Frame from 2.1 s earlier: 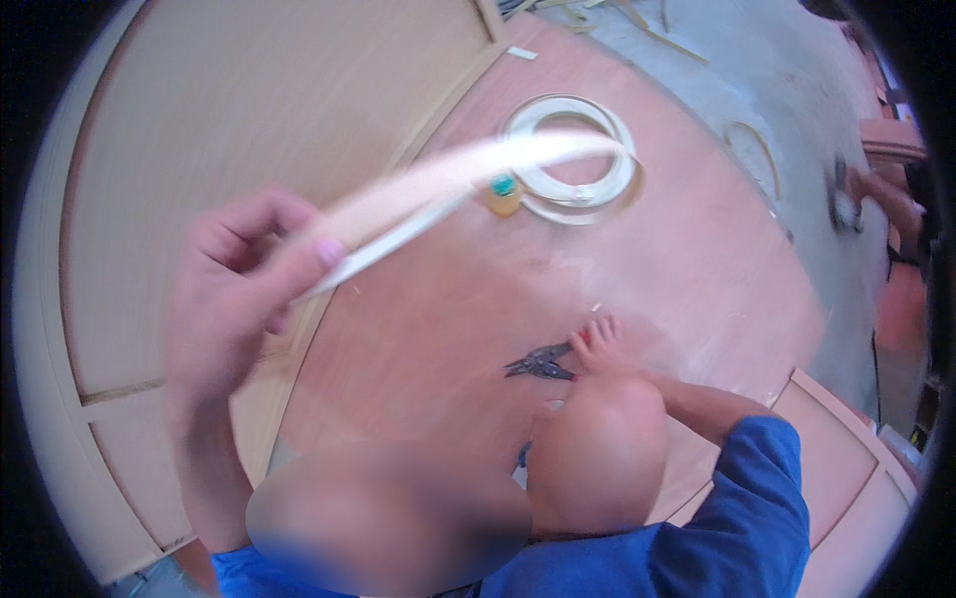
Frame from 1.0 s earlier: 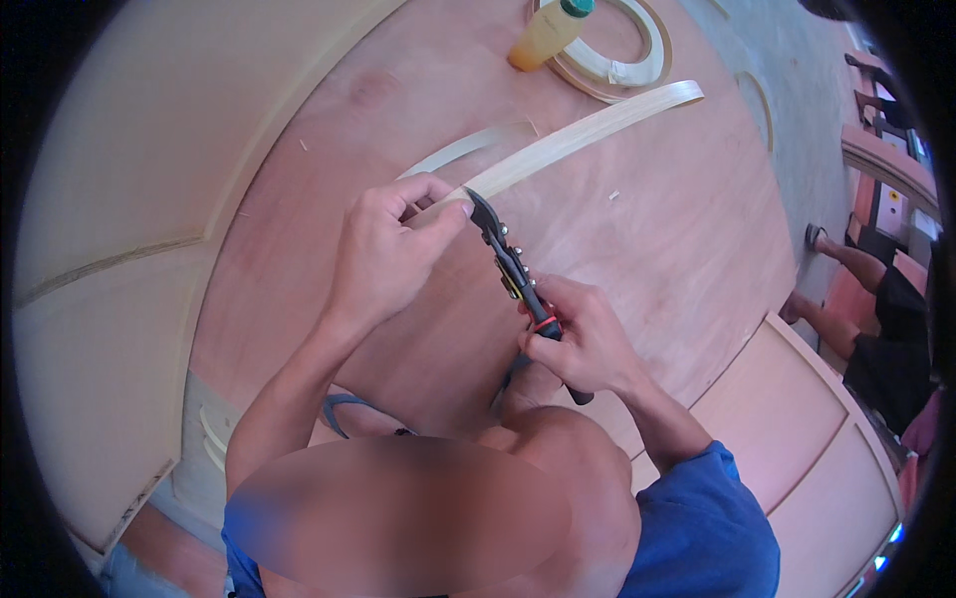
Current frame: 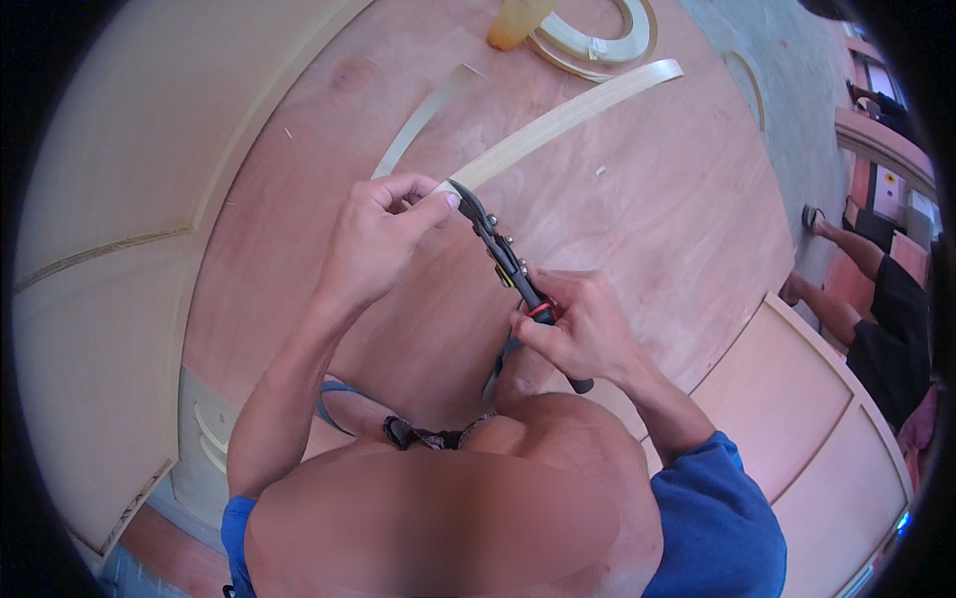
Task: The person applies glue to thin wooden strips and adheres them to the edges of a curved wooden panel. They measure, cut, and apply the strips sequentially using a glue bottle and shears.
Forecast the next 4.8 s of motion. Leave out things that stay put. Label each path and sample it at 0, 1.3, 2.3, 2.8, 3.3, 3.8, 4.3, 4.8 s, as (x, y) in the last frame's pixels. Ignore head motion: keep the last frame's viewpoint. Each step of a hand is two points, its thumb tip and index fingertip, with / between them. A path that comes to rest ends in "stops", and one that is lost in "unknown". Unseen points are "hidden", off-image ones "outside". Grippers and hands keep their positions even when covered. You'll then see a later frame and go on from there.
red-handled metal shears: (511, 269) (532, 219) stops
roll of wooden edge banding: (593, 24) (570, 21) (571, 17) (586, 7) (582, 14) stops
thin pale wooden strip: (388, 164) (257, 428) (359, 374) (427, 246) (362, 230) (211, 118) (314, 168) (310, 177)
thin pale wooden strip: hidden hidden hidden (549, 175) (445, 211) (389, 203) (310, 206) (310, 215)
left hand: (451, 196)/(451, 207) (154, 283)/(148, 249) (310, 256)/(310, 231) (343, 136)/(356, 115) (246, 148)/(253, 103) (234, 155)/(228, 116) (195, 193)/(186, 167) (201, 186)/(189, 177)
right hand: (528, 321)/(534, 299) outside (693, 10)/(691, 11) (599, 270)/(588, 259) (538, 263)/(519, 223) (448, 226)/(422, 144) (358, 217)/(336, 197) (354, 235)/(331, 198)

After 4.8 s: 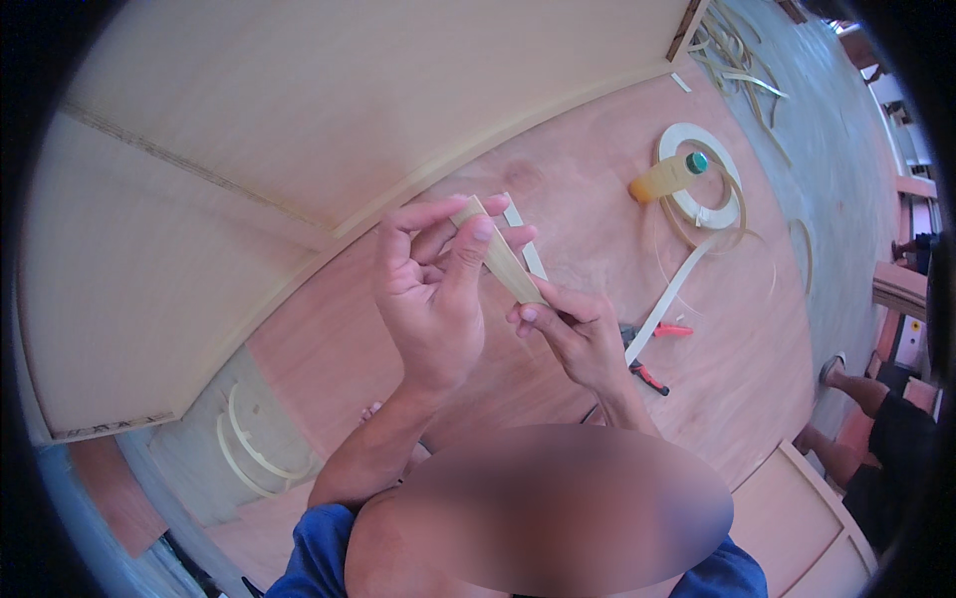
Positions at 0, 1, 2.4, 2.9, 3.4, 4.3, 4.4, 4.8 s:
thin pale wooden strip: (532, 257) (433, 272) (430, 405) (398, 407) (398, 414) (402, 393) (410, 388) (387, 393)
thin pale wooden strip: (520, 284) (441, 271) (425, 408) (389, 410) (389, 416) (395, 392) (402, 389) (381, 394)
left hand: (476, 220)/(455, 203) (214, 238)/(218, 223) (564, 330)/(577, 357) (550, 345)/(555, 354) (545, 339)/(550, 348) (563, 317)/(564, 334) (559, 312)/(559, 327) (544, 298)/(546, 312)
right hand: (524, 311)/(511, 274) (591, 299)/(587, 292) (583, 351)/(575, 343) (584, 327)/(573, 325) (570, 316)/(567, 315) (569, 313)/(567, 311) (573, 340)/(585, 309) (629, 392)/(643, 341)

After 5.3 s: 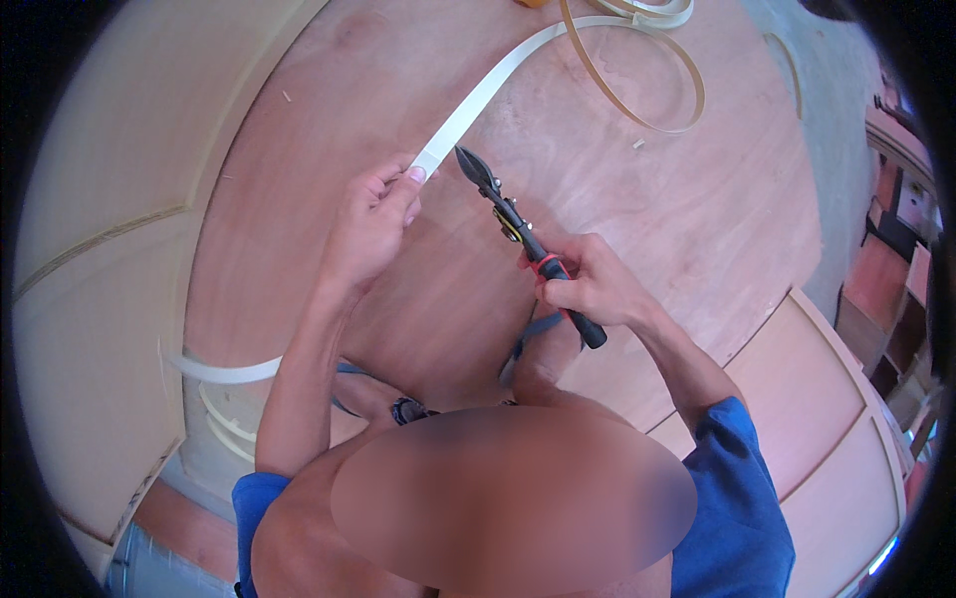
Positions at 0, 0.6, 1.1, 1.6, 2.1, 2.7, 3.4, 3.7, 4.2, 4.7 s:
red-handled metal shears: (520, 232) (528, 237) (530, 240) (524, 241) (525, 239) (520, 239) (532, 214) (511, 197) (506, 208) (506, 208)
thin pale wooden strip: (272, 368) (278, 350) (283, 358) (285, 349) (284, 349) (284, 340) (258, 411) (270, 371) (242, 290) (439, 333)
thin pale wooden strip: (266, 372) (271, 353) (274, 357) (276, 350) (274, 349) (275, 340) (252, 415) (282, 359) (278, 271) (339, 367)
left hand: (418, 173)/(436, 180) (419, 166)/(434, 166) (428, 171)/(446, 169) (430, 173)/(450, 176) (431, 175)/(451, 181) (436, 172)/(453, 182) (423, 166)/(434, 173) (393, 171)/(397, 143) (334, 174)/(344, 183) (245, 251)/(258, 274)
right hand: (545, 290)/(529, 268) (559, 291)/(549, 269) (557, 288)/(528, 244) (549, 285)/(550, 274) (553, 286)/(531, 250) (542, 284)/(526, 245) (551, 264)/(562, 189) (535, 243)/(544, 164) (387, 225)/(383, 202) (510, 224)/(513, 204)

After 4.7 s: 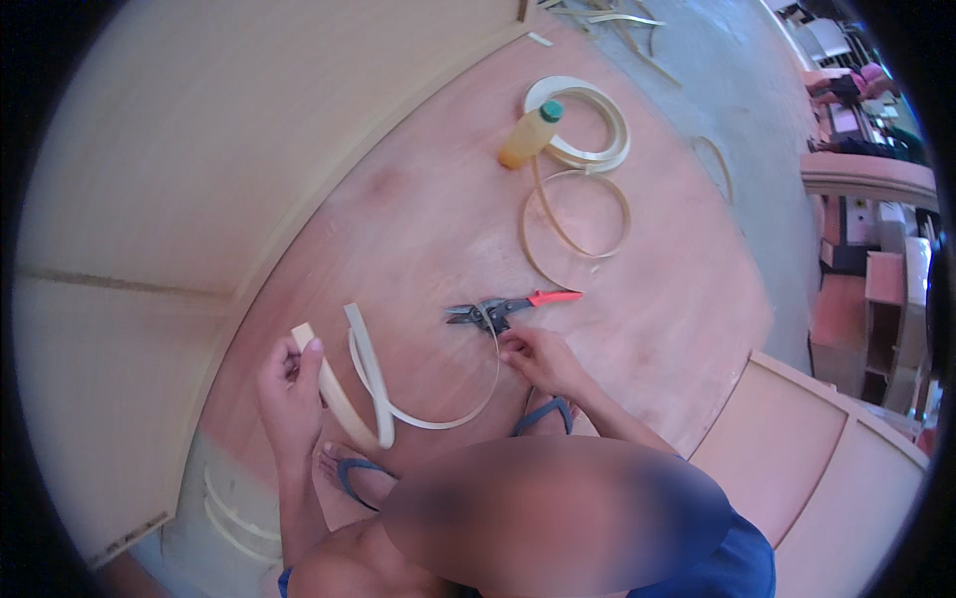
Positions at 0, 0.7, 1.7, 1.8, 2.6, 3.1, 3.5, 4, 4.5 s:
glue bottle with green cap: (529, 136) (529, 136) (529, 136) (529, 136) (529, 136) (529, 136) (529, 136) (502, 159) (598, 212)
thin pale wooden strip: (456, 422) (435, 431) stops
thin pale wooden strip: (379, 441) (412, 318) (380, 397) (390, 373) (389, 420) (376, 347) (357, 390) (309, 354) (321, 369)
left hand: (310, 341)/(318, 362) (318, 409)/(320, 413) (269, 470)/(270, 476) (266, 467)/(263, 475) (386, 314)/(402, 337) (368, 333)/(377, 346) (332, 317)/(335, 324) (313, 335)/(312, 323) (337, 318)/(336, 302)
right hand: (504, 342)/(505, 327) (490, 265)/(490, 248) (482, 328)/(492, 316) (522, 299)/(528, 304) (437, 312)/(434, 291) (422, 285)/(398, 269) (556, 157)/(482, 155) (523, 152)/(500, 148) (495, 220)/(548, 156)

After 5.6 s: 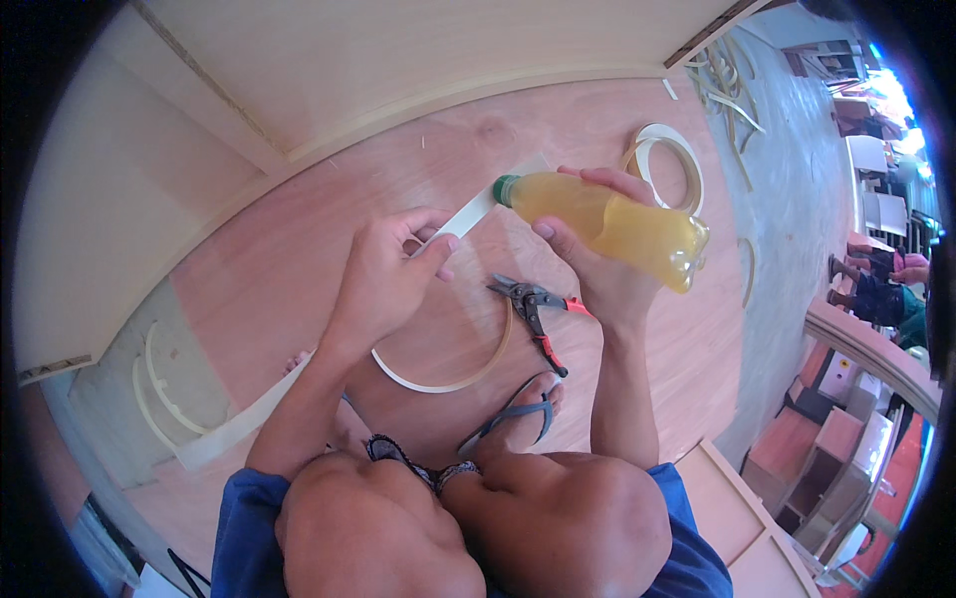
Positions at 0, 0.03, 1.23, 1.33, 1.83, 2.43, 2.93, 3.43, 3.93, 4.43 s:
glue bottle with green cap: (605, 224) (603, 226) (597, 240) (599, 238) (598, 246) (625, 239) (637, 220) (627, 221) (645, 244) (601, 225)
left hand: (455, 240)/(458, 225) (456, 241)/(459, 225) (466, 238)/(468, 228) (465, 241)/(466, 230) (463, 249)/(466, 231) (471, 250)/(473, 227) (472, 251)/(472, 232) (469, 252)/(470, 236) (452, 244)/(450, 232) (465, 248)/(464, 232)
right hand: (528, 232)/(579, 173) (526, 234)/(576, 174) (526, 237)/(571, 187) (527, 236)/(571, 187) (522, 246)/(566, 202) (537, 244)/(598, 192) (555, 220)/(608, 179) (553, 208)/(608, 169) (579, 219)/(643, 189) (536, 209)/(589, 168)

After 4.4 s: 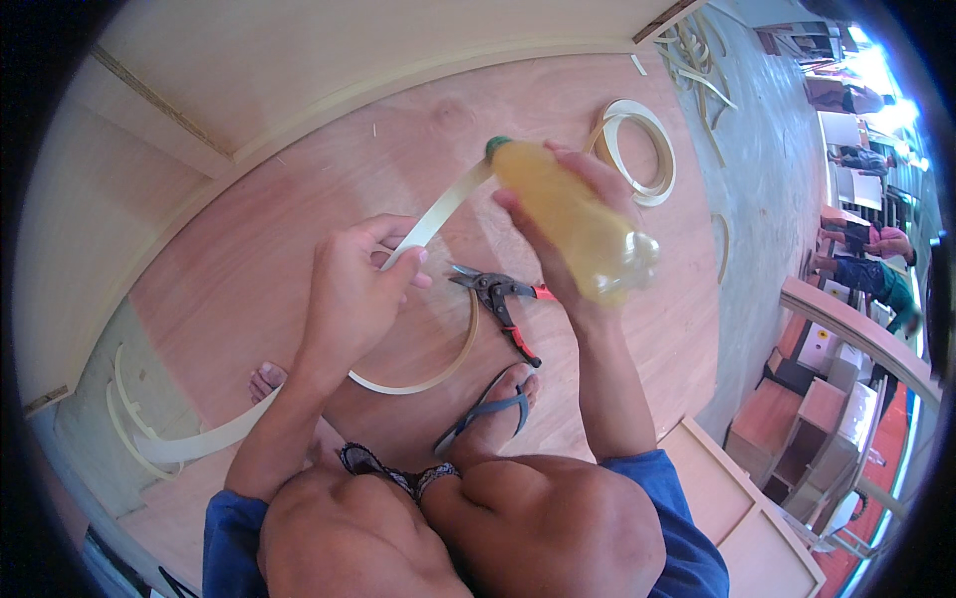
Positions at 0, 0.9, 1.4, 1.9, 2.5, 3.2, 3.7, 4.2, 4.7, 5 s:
glue bottle with green cap: (571, 217) (588, 224) (520, 270) (474, 278) (511, 251) (562, 241) (545, 263) (543, 272) (584, 239) (583, 231)
thin pale wooden strip: (276, 398) (269, 403) (256, 388) (251, 394) (369, 266) (374, 272) (373, 269) stops
left hand: (421, 248)/(421, 229) (421, 241)/(421, 227) (418, 205)/(401, 187) (422, 212)/(417, 192) (396, 257)/(404, 238) (409, 250)/(412, 224) (412, 244)/(416, 220) stops
right hand: (497, 201)/(556, 154) (519, 205)/(582, 164) (569, 237)/(481, 212) (519, 240)/(428, 226) (562, 223)/(466, 200) (485, 238)/(529, 192) (484, 241)/(532, 188) (498, 242)/(542, 192) (501, 233)/(542, 179) (511, 197)/(575, 149)

